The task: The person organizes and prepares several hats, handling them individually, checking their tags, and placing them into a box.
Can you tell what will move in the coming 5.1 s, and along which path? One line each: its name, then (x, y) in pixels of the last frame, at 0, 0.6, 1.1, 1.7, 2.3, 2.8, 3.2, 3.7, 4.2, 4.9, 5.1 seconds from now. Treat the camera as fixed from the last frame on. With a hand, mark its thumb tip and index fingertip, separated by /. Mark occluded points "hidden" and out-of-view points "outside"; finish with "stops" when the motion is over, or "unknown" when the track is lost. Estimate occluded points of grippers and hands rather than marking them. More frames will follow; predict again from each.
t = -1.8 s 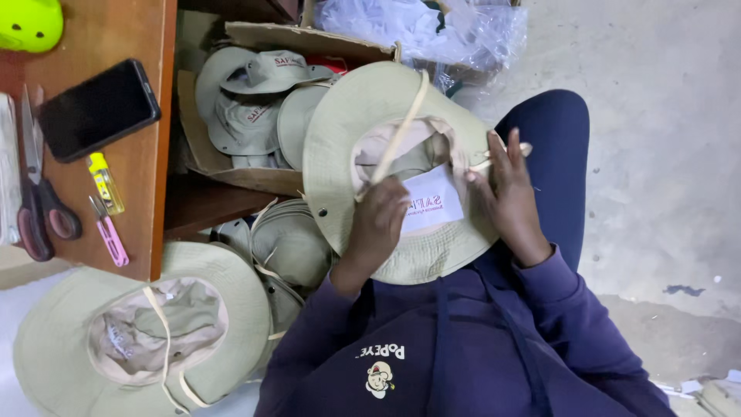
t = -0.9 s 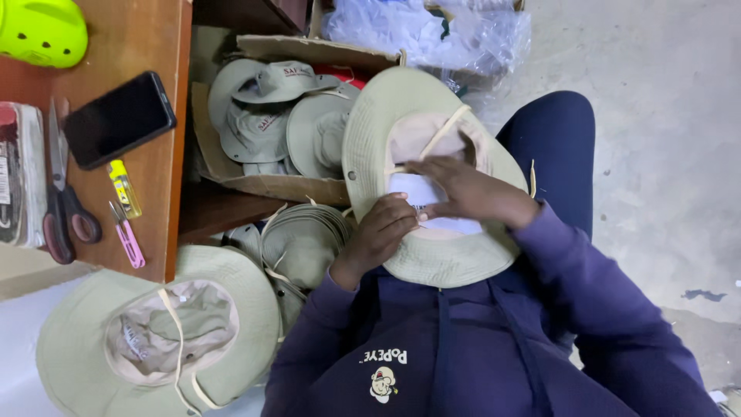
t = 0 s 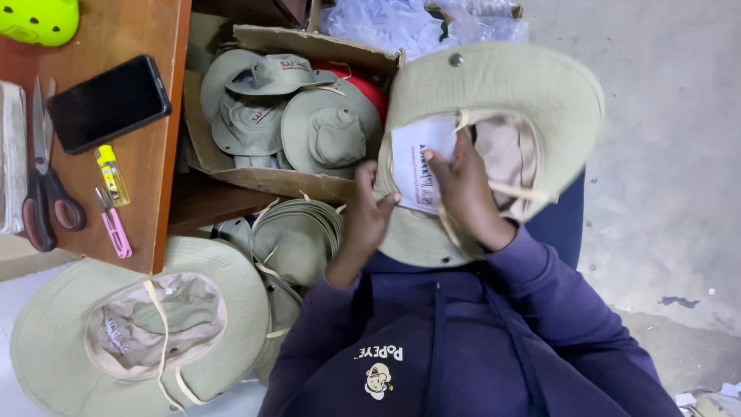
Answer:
khaki safari hat: (486, 153) (459, 171) (455, 176) (457, 178) (451, 172) (433, 162) (433, 163) (433, 165) (448, 175) (427, 179) (425, 187)
white backing paper: (421, 162) (417, 174) (404, 178) (402, 180) (411, 190) (421, 193) (427, 210) (431, 222) (421, 231) (433, 217) (430, 229)
left hand: (400, 190)/(377, 162) (393, 174)/(386, 167) (388, 173)/(384, 187) (392, 183)/(393, 191) (394, 196)/(401, 202) (415, 217)/(424, 227) (416, 182)/(437, 166) (417, 207)/(425, 203) (427, 205)/(426, 213) (433, 216)/(429, 211) (432, 228)/(429, 213)
right hand: (416, 148)/(441, 122) (417, 154)/(425, 150) (397, 183)/(424, 161) (400, 188)/(418, 153) (412, 170)/(418, 166) (446, 161)/(468, 135) (430, 200)/(425, 183) (434, 208)/(430, 200) (444, 204)/(435, 206) (424, 221)/(421, 176) (428, 222)/(420, 193)

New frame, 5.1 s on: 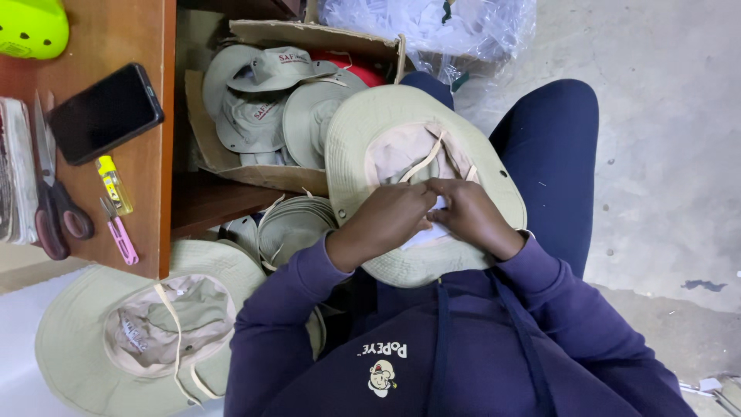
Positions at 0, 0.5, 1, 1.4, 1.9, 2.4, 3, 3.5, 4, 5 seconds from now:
khaki safari hat: (424, 182) (423, 192) (423, 165) (412, 173) (408, 170) (406, 168) (427, 175) (462, 203) (459, 168) (456, 176)
white backing paper: (431, 225) (435, 230) (430, 207) (413, 227) (430, 221) (447, 218) (486, 244) (518, 265) (502, 267) (469, 272)
torn white paper strip: hidden hidden (343, 308) hidden hidden hidden hidden (345, 242) (371, 245) (428, 252)
left hand: (432, 224)/(429, 209) (428, 214)/(423, 215) (317, 282)/(322, 283) (410, 203)/(419, 187) (423, 208)/(424, 201) (438, 237)/(430, 209) (445, 242)/(437, 228) (329, 234)/(345, 229) (443, 235)/(442, 228) (443, 244)/(438, 246)
right hand: (428, 217)/(419, 188) (434, 213)/(428, 193) (439, 201)/(434, 177) (428, 218)/(421, 212) (438, 196)/(439, 196) (471, 209)/(453, 203) (444, 237)/(450, 234) (521, 244)/(509, 234) (461, 244)/(458, 236) (450, 247)/(444, 237)

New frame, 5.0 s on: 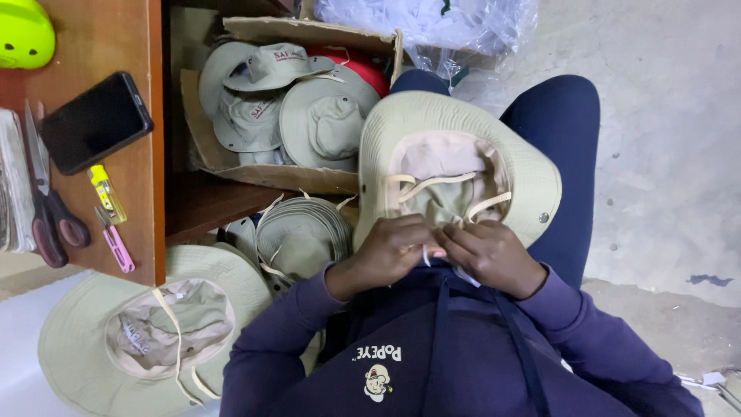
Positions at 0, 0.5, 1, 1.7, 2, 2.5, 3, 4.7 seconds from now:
khaki safari hat: (454, 180) (458, 188) (458, 208) (391, 213) (173, 294) (205, 309) (162, 327) (162, 327)
khaki safari hat: (326, 120) (326, 120) (326, 120) (326, 120) (326, 120) (326, 120) (326, 120) (348, 124)
white backing paper: (467, 276) hidden hidden hidden (416, 297) (419, 270) (433, 191) hidden
torn white paper strip: (425, 256) (389, 288) (339, 247) (194, 378) outside (195, 362) (379, 194) hidden
left hand: (440, 248)/(435, 250) (415, 245)/(426, 224) (328, 194)/(335, 197) (312, 230)/(318, 229) (117, 357)/(118, 351) (159, 311)/(155, 319) (387, 183)/(386, 171) (309, 126)/(303, 130)
right hand: (448, 250)/(442, 240) (460, 262)/(451, 250) (468, 281)/(460, 271) (390, 297)/(382, 294) (392, 288)/(380, 282) (391, 244)/(398, 241) (449, 143)/(433, 149) (420, 93)/(410, 79)

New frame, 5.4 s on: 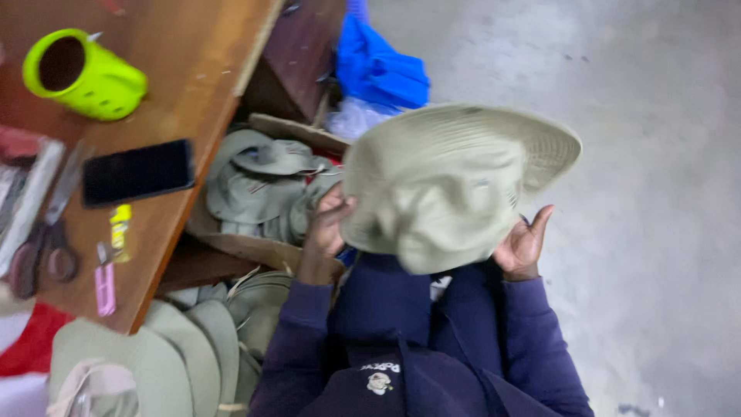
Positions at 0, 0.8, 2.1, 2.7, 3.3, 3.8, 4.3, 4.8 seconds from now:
khaki safari hat: (452, 185) (486, 289) (458, 273) (503, 310) (485, 305) stops
pink thread snips: (104, 284) (104, 284) (89, 276) (449, 338) (435, 318) (439, 324) stops
left hand: (358, 199)/(360, 182) (446, 291)/(461, 254) (66, 270)/(64, 258) (458, 357)/(474, 335) (441, 339)/(450, 321) stops
right hand: (553, 209)/(496, 190) (523, 300)/(509, 274) (472, 307)/(473, 282) (517, 326)/(502, 314) (487, 309)/(482, 302) (477, 321)/(485, 309) (475, 319)/(477, 308) (479, 315)/(480, 305)

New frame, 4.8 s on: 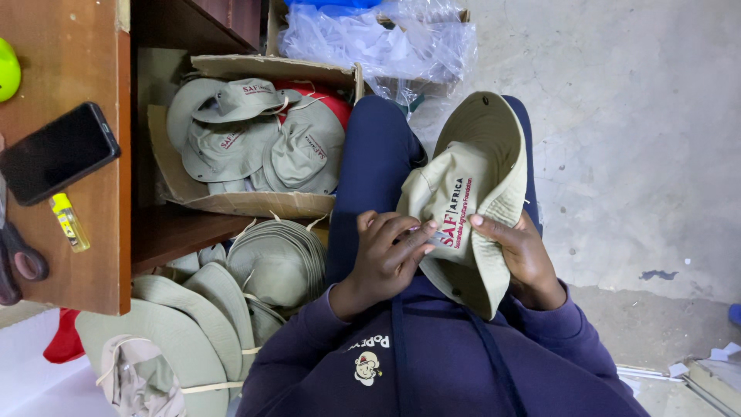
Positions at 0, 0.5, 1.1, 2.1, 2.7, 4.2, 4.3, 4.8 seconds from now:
right hand: (464, 215)/(466, 205) (459, 223)/(463, 207) (467, 226)/(469, 202) (461, 227)/(465, 199) stops

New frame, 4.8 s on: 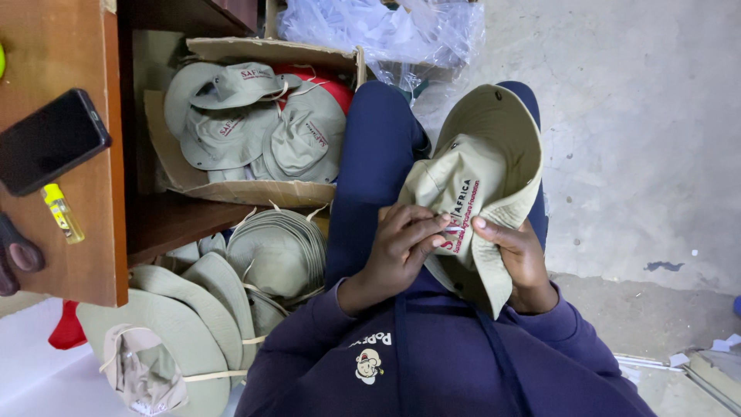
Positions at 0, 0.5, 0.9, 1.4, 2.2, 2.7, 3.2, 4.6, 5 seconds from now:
pink thread snips: (440, 228) (440, 228) (436, 228) (437, 228) (437, 227) (437, 227) (432, 228) (423, 221) (430, 225)
left hand: (441, 238)/(450, 219) (443, 243)/(449, 221) (443, 242)/(448, 219) (443, 242)/(447, 219) (442, 242)/(448, 219) (445, 242)/(450, 222) (441, 237)/(443, 219) (429, 232)/(430, 212) (435, 231)/(436, 220)
right hand: (465, 220)/(469, 195) (467, 223)/(471, 193) (468, 223)/(472, 188) (466, 221)/(471, 191) (467, 224)/(470, 191) (468, 222)/(473, 188) (462, 224)/(463, 199) (466, 235)/(467, 203) (464, 239)/(464, 205)

